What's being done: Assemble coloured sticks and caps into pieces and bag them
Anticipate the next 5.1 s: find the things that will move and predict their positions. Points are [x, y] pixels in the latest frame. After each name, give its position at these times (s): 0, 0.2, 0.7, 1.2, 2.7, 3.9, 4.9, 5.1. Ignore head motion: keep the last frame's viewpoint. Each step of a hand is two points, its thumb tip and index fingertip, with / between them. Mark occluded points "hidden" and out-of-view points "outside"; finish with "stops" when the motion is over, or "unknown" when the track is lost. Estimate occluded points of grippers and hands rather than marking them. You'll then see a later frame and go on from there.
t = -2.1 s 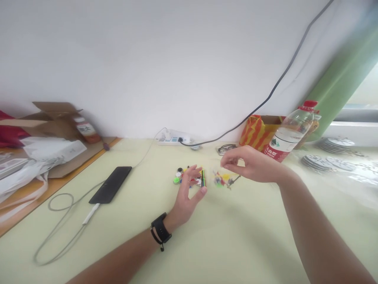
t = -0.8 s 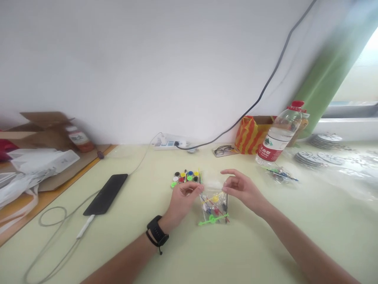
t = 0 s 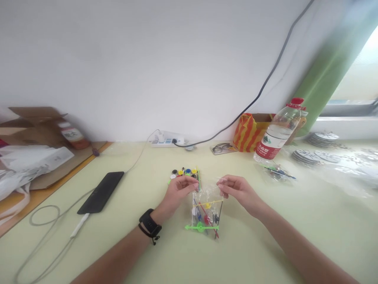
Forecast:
clear bag of coloured pieces: [206, 211] [205, 213] [209, 208] [210, 206] [207, 220] [209, 207] [208, 204] [209, 204]
left hand: [200, 185]/[199, 185] [197, 183]/[197, 184] [193, 184]/[198, 183] [199, 184]/[198, 181] [206, 191]/[206, 187] [198, 185]/[200, 183] [198, 185]/[199, 184] [200, 187]/[200, 183]
right hand: [220, 186]/[219, 188] [219, 189]/[217, 184] [223, 185]/[218, 187] [219, 183]/[217, 184] [213, 191]/[214, 197] [219, 186]/[214, 184] [220, 185]/[215, 185] [220, 186]/[217, 187]

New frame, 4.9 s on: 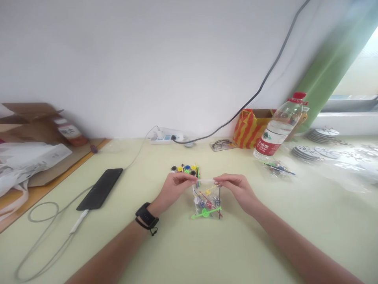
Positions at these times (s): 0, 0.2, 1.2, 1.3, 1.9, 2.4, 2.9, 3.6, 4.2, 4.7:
clear bag of coloured pieces: [207, 200] [208, 201] [206, 201] [205, 201] [207, 202] [207, 211] [208, 208] [209, 209] [210, 211] [224, 212]
left hand: [197, 182]/[198, 181] [199, 184]/[198, 180] [199, 184]/[199, 182] [199, 184]/[199, 182] [201, 186]/[201, 182] [206, 191]/[206, 194] [202, 190]/[198, 193] [204, 189]/[199, 193] [205, 192]/[201, 198] [207, 193]/[200, 202]
right hand: [219, 181]/[214, 181] [218, 183]/[216, 184] [217, 183]/[215, 184] [218, 183]/[215, 184] [215, 186]/[211, 186] [209, 193]/[209, 197] [216, 188]/[219, 194] [214, 189]/[215, 194] [214, 191]/[217, 196] [220, 190]/[223, 195]

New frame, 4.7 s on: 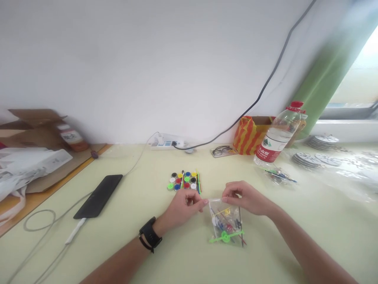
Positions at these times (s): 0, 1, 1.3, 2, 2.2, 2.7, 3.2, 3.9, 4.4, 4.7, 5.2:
clear bag of coloured pieces: [226, 222] [250, 169] stops
black cap: [193, 180] [193, 180] [193, 180] [193, 180] hidden hidden hidden hidden hidden [210, 197] [208, 187]
blue cap: [188, 174] [188, 174] [188, 174] [188, 174] [188, 174] hidden hidden hidden [202, 188] [200, 187] [198, 184]
green cap: [187, 179] [187, 179] [187, 179] [187, 179] hidden hidden hidden hidden [204, 193] [202, 193] [199, 192]
red cap: [187, 185] [187, 185] [187, 185] [187, 185] [187, 185] [187, 185] [189, 183] [194, 186] [203, 201] stops
yellow cap: [194, 174] [194, 174] [194, 174] [194, 174] [194, 174] hidden hidden hidden [209, 189] [209, 189] [207, 182]
white cap: [193, 186] [193, 186] [193, 186] [193, 187] [193, 187] [193, 187] hidden hidden [211, 205] [211, 206] [211, 193]
blue stick: [198, 185] [198, 185] [198, 185] hidden hidden hidden hidden hidden hidden [218, 198] [222, 201]
green stick: [200, 182] [200, 182] [200, 182] [200, 182] hidden hidden hidden hidden hidden [220, 197] [224, 195]
left hand: [208, 200]/[201, 210] [210, 209]/[202, 216] [210, 210]/[202, 217] [203, 202]/[208, 199] [195, 191]/[200, 186] [183, 181]/[186, 172] [185, 181]/[189, 173] [184, 182]/[188, 174] [187, 179]/[185, 165] [206, 211]/[213, 193] [200, 199]/[210, 194]
right hand: [222, 198]/[225, 203] [246, 178]/[245, 185] [243, 180]/[240, 177] [221, 193]/[216, 180] [217, 197]/[213, 179] [191, 192]/[185, 183] [191, 186]/[187, 186] [195, 189]/[192, 190] [211, 197]/[205, 185] [213, 204]/[210, 184] [219, 196]/[214, 194]

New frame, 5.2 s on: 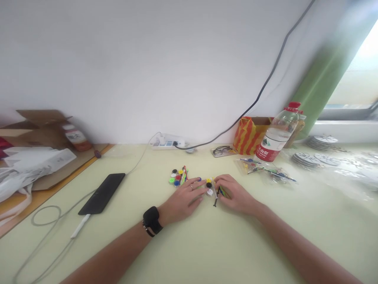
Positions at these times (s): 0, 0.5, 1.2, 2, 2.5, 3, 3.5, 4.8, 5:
black cap: [209, 185] [209, 185] [207, 185] [205, 194] [202, 198] [204, 190] stops
black stick: [217, 198] [221, 190] [219, 189] [226, 183] [230, 187] [207, 187] [200, 195] [208, 195] [207, 191]
green cap: [200, 189] [198, 188] [199, 183] [201, 178] stops
green stick: [224, 192] [228, 191] [232, 205] stops
white stick: [215, 189] [212, 178] stops
left hand: [201, 197]/[211, 192] [204, 204]/[211, 195] [205, 207]/[213, 190] [203, 199]/[211, 196] [206, 204]/[208, 200] [210, 198]/[208, 188] [209, 196]/[208, 190] [205, 191]/[205, 186] [205, 191]/[205, 186]
right hand: [220, 194]/[215, 192] [224, 192]/[221, 194] [226, 190]/[221, 189] [233, 184]/[228, 184] [236, 183]/[236, 186] [217, 187]/[214, 189] [215, 195]/[209, 194] [218, 188]/[231, 208] [214, 191]/[217, 197]

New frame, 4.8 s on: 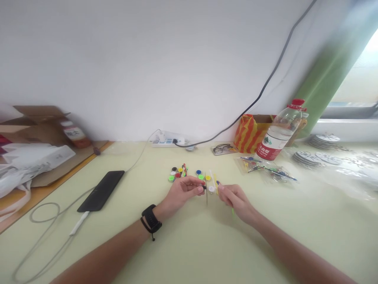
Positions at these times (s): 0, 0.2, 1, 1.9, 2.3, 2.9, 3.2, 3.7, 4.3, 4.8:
black stick: [207, 193] [206, 190] [201, 183] [203, 186] [202, 189] [204, 188] [203, 186] [205, 190] stops
left hand: [204, 189]/[204, 185] [204, 190]/[204, 185] [197, 181]/[201, 178] [201, 186]/[201, 180] stops
right hand: [217, 187]/[230, 207] [213, 190]/[217, 196] [214, 188]/[216, 191] [212, 191]/[212, 189] [213, 189]/[217, 198] [210, 195]/[207, 188] [213, 190]/[218, 169] [212, 190]/[214, 192] [212, 193]/[220, 168] [214, 188]/[218, 198]

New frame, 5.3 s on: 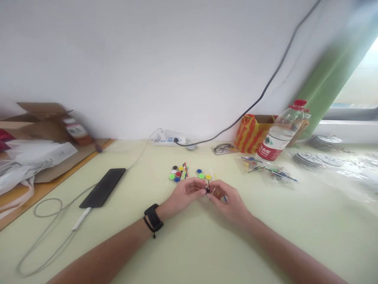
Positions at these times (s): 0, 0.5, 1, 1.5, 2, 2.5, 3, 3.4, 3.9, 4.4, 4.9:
black cap: [207, 189] [205, 187] [205, 186] [204, 187] [207, 190] [207, 188] [206, 187] [206, 188] [205, 186] [204, 184] [196, 174]
black stick: [209, 189] [206, 187] [206, 188] [206, 188] [208, 190] [207, 192] [207, 191] [207, 192] [206, 188] [205, 189] [196, 171]
left hand: [208, 192]/[207, 187] [205, 188]/[205, 183] [204, 187]/[205, 183] [203, 187]/[205, 182] [206, 190]/[207, 185] [207, 191]/[207, 185] [206, 189]/[205, 185] [206, 190]/[206, 185] [205, 188]/[205, 184] [204, 186]/[203, 181] [193, 173]/[196, 176]
right hand: [209, 195]/[207, 189] [218, 190]/[222, 202] [214, 194]/[223, 166] [211, 195]/[213, 190] [211, 194]/[213, 193] [212, 193]/[210, 183] [214, 195]/[214, 194] [211, 192]/[213, 191] [212, 192]/[217, 169] [211, 192]/[218, 201] [220, 190]/[226, 194]

